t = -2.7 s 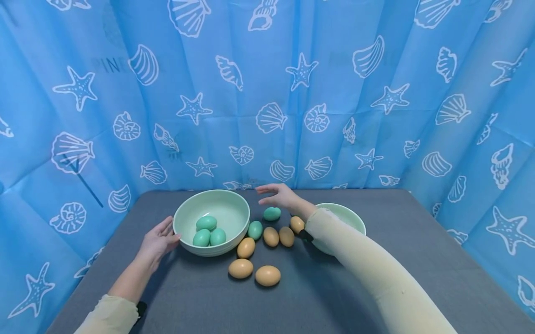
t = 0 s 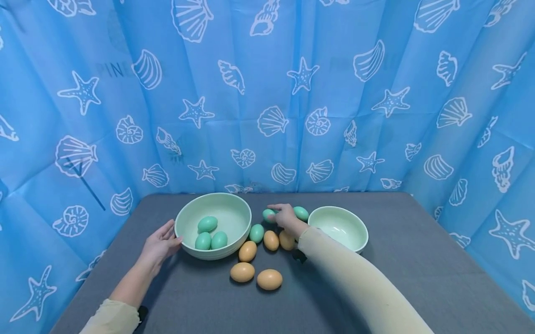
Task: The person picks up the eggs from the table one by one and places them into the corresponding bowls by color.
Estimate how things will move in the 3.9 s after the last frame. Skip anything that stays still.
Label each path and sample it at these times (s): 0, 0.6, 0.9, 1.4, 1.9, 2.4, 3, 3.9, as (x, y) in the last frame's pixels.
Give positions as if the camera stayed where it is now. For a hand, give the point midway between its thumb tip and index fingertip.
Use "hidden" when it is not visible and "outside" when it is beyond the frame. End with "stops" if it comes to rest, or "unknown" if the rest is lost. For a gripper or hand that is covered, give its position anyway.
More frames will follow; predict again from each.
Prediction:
green egg: (270, 215) (268, 207) (262, 203) (246, 203) (231, 210) (222, 221) (221, 227) (220, 228)
right hand: (273, 212) (270, 203) (265, 198) (246, 198) (231, 206) (221, 221) (220, 226) (219, 227)

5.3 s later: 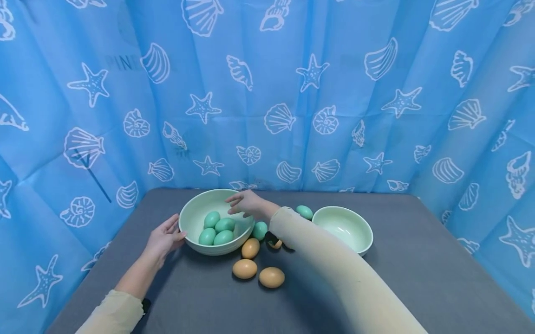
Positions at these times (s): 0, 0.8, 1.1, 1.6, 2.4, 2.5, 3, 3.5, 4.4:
green egg: (260, 230) (260, 230) (260, 230) (260, 230) (260, 230) (260, 230) (260, 230) (262, 229) (267, 208)
right hand: (231, 207) (259, 197) (265, 198) (270, 209) (265, 224) (264, 225) (262, 229) (263, 227) (269, 206)

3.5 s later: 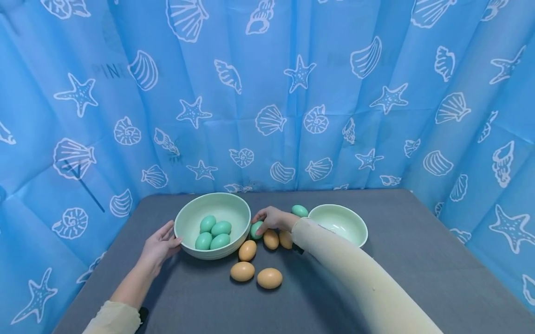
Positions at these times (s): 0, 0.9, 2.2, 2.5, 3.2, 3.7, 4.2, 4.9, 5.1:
green egg: (257, 230) (262, 209) (243, 212) (237, 215) (221, 223) (217, 226) (218, 229) (215, 233) (215, 233)
right hand: (259, 229) (263, 207) (245, 208) (239, 211) (222, 219) (217, 223) (218, 226) (216, 232) (216, 231)

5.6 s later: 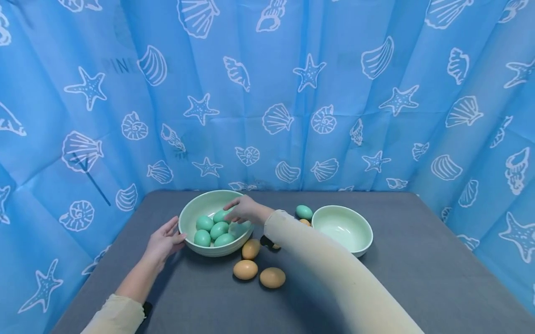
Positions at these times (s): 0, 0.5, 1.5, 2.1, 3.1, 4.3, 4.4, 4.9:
green egg: (303, 212) (303, 212) (303, 212) (304, 213) (302, 206) (300, 200) stops
right hand: (229, 214) (253, 196) (301, 197) (307, 210) (304, 205) (303, 196) stops

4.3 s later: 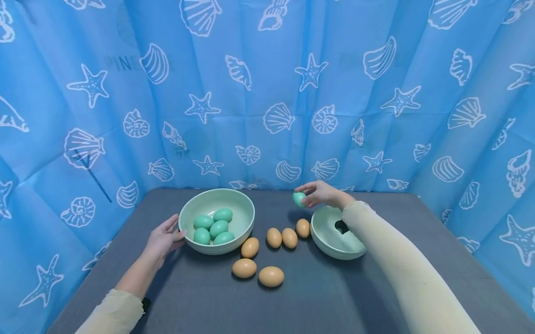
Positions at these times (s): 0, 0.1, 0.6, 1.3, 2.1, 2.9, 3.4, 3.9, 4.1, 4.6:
green egg: (300, 199) (300, 199) (300, 200) (294, 197) (278, 200) (259, 201) (244, 208) (236, 216) (235, 220) (232, 224)
right hand: (304, 196) (304, 197) (303, 197) (297, 194) (282, 196) (263, 197) (248, 204) (239, 215) (238, 218) (233, 223)

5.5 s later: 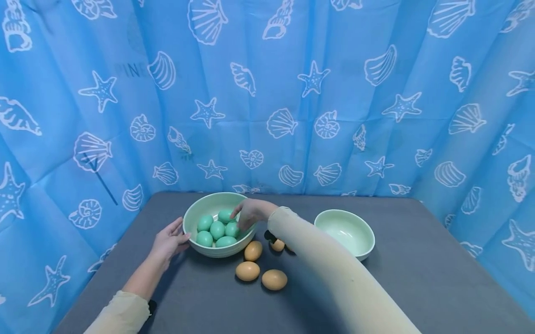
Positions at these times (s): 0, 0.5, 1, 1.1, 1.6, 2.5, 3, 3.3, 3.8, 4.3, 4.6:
left hand: (191, 226) (189, 228) (190, 229) (195, 231) (222, 245) (241, 263) (244, 266) (246, 266) (251, 268) (258, 270) (260, 269)
right hand: (240, 223) (257, 209) (299, 194) (310, 194) (350, 200) (374, 220) (377, 226) stops

